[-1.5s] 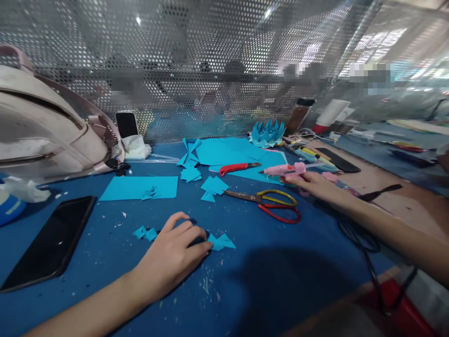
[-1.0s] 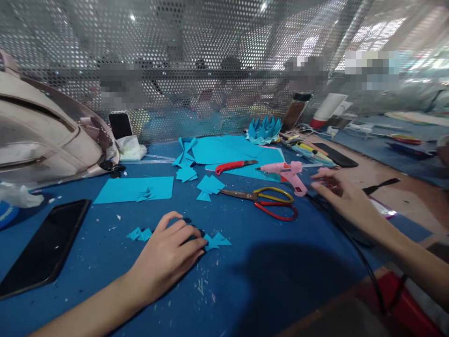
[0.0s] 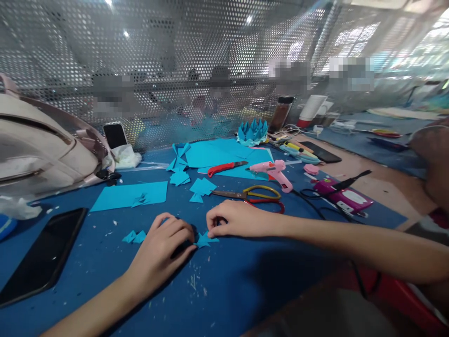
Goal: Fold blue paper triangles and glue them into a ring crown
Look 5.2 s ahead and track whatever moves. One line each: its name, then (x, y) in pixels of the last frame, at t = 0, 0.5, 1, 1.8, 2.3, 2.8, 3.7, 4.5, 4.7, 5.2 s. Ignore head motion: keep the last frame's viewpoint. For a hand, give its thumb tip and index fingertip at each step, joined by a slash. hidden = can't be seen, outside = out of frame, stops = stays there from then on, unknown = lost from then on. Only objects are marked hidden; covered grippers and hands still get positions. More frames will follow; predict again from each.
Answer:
strip of folded blue paper triangles: (172, 239) (170, 238) (170, 237) (170, 226) (174, 225) (177, 225) (176, 223) (176, 221) (176, 221) (179, 228)
left hand: (193, 242)/(194, 244) (193, 243)/(195, 245) (193, 240)/(194, 243) (190, 225)/(191, 229) (188, 223)/(189, 225) (191, 219)/(189, 223) (192, 217)/(187, 224) (192, 216)/(188, 223) (192, 216)/(188, 224) (193, 221)/(190, 229)
right hand: (209, 237)/(214, 235) (206, 240)/(206, 228) (207, 240)/(208, 232) (204, 220)/(205, 214) (203, 218)/(206, 216) (201, 217)/(207, 217) (200, 217)/(205, 220) (199, 222)/(204, 221) stops

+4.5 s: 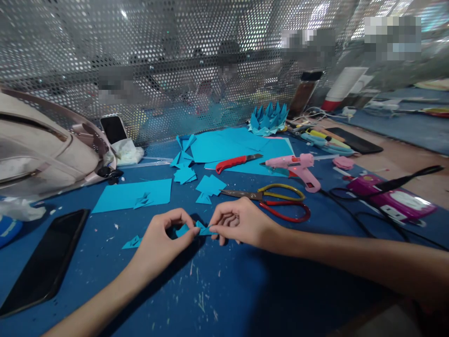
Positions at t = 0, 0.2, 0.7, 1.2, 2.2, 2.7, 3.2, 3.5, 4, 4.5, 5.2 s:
strip of folded blue paper triangles: (179, 232) (179, 232) (183, 242) (183, 244) (180, 244) (182, 247) (182, 241) (181, 240) (181, 240) (184, 229) (184, 220)
left hand: (198, 225)/(193, 234) (198, 225)/(193, 234) (198, 233)/(196, 244) (198, 234)/(195, 247) (201, 241)/(201, 253) (209, 246)/(207, 236) (200, 238)/(201, 236) (197, 234)/(199, 237) (199, 237)/(200, 235) (166, 219)/(179, 209) (162, 227)/(162, 227)
right hand: (206, 234)/(213, 231) (206, 236)/(213, 231) (210, 237)/(213, 236) (211, 236)/(214, 239) (213, 246)/(215, 249) (216, 242)/(221, 248) (215, 230)/(217, 232) (215, 232)/(214, 231) (213, 240)/(209, 229) (213, 224)/(210, 219) (214, 216)/(215, 216)

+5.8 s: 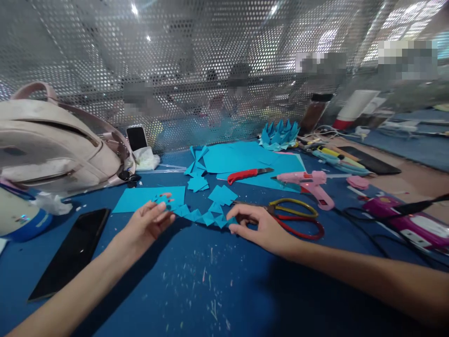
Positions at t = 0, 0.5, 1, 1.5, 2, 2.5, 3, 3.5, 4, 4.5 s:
strip of folded blue paper triangles: (195, 215) (186, 229) (190, 234) (188, 234) (182, 233) (182, 235) (182, 239) (182, 239) (182, 241) (183, 232)
left hand: (171, 204)/(162, 211) (211, 236)/(204, 235) (218, 248)/(212, 246) (212, 246)/(210, 241) (201, 233)/(203, 237) (203, 241)/(203, 237) (208, 245)/(207, 238) (204, 236)/(204, 235) (204, 238)/(204, 230) (192, 228)/(199, 243)
right hand: (228, 226)/(228, 224) (227, 246)/(224, 242) (222, 256)/(224, 254) (223, 256)/(223, 252) (224, 254)/(221, 244) (226, 239)/(224, 236) (226, 245)/(224, 238) (226, 253)/(223, 238) (227, 237)/(224, 237) (228, 237)/(225, 238)

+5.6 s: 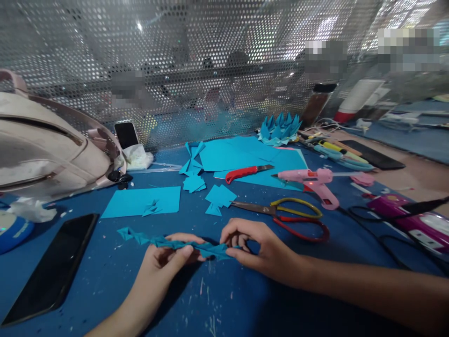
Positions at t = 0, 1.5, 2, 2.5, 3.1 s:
pink hot glue gun: (313, 180) (310, 179) (289, 263) (282, 265) (271, 268)
strip of folded blue paper triangles: (175, 244) (180, 252) (179, 254) (176, 258) (176, 257)
left hand: (194, 244)/(200, 243) (194, 255)/(188, 256) (192, 256)/(186, 259) (194, 259)/(190, 263) (195, 259)/(190, 262)
right hand: (227, 249)/(222, 245) (305, 189)/(308, 196) (294, 290)/(286, 267) unknown

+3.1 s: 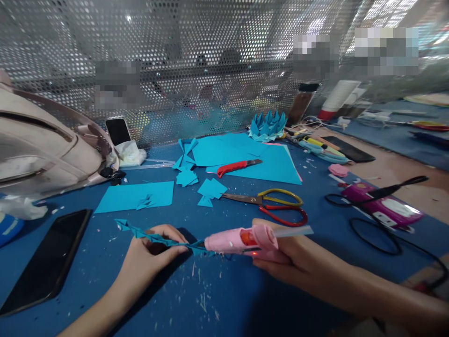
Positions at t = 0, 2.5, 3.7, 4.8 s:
pink hot glue gun: (250, 241) (285, 229) (291, 172) (291, 172)
strip of folded blue paper triangles: (170, 242) (170, 237) (170, 237) (154, 246)
left hand: (188, 243)/(183, 247) (181, 235)/(175, 242) (181, 234)/(174, 238) (181, 237)/(179, 238)
right hand: (254, 261)/(260, 262) (288, 245)/(275, 240) (269, 248)/(264, 228) (208, 237)/(209, 232)

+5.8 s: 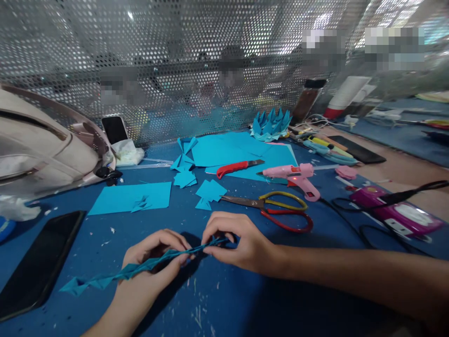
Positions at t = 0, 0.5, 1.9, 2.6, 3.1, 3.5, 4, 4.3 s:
strip of folded blue paper triangles: (149, 264) (151, 266) (157, 265) (153, 257) (172, 293) (168, 286) (147, 265) (148, 256)
left hand: (184, 249)/(184, 255) (186, 247)/(186, 253) (195, 248)/(194, 260) (189, 238)/(186, 250) (183, 281)/(198, 284) (183, 274)/(193, 275) (180, 248)/(181, 254) (179, 243)/(179, 247)
right hand: (205, 250)/(205, 247) (205, 241)/(205, 241) (203, 251)/(204, 251) (213, 222)/(214, 222) (210, 222)/(214, 226) (216, 213)/(208, 225) (210, 222)/(216, 226) (212, 217)/(212, 222)

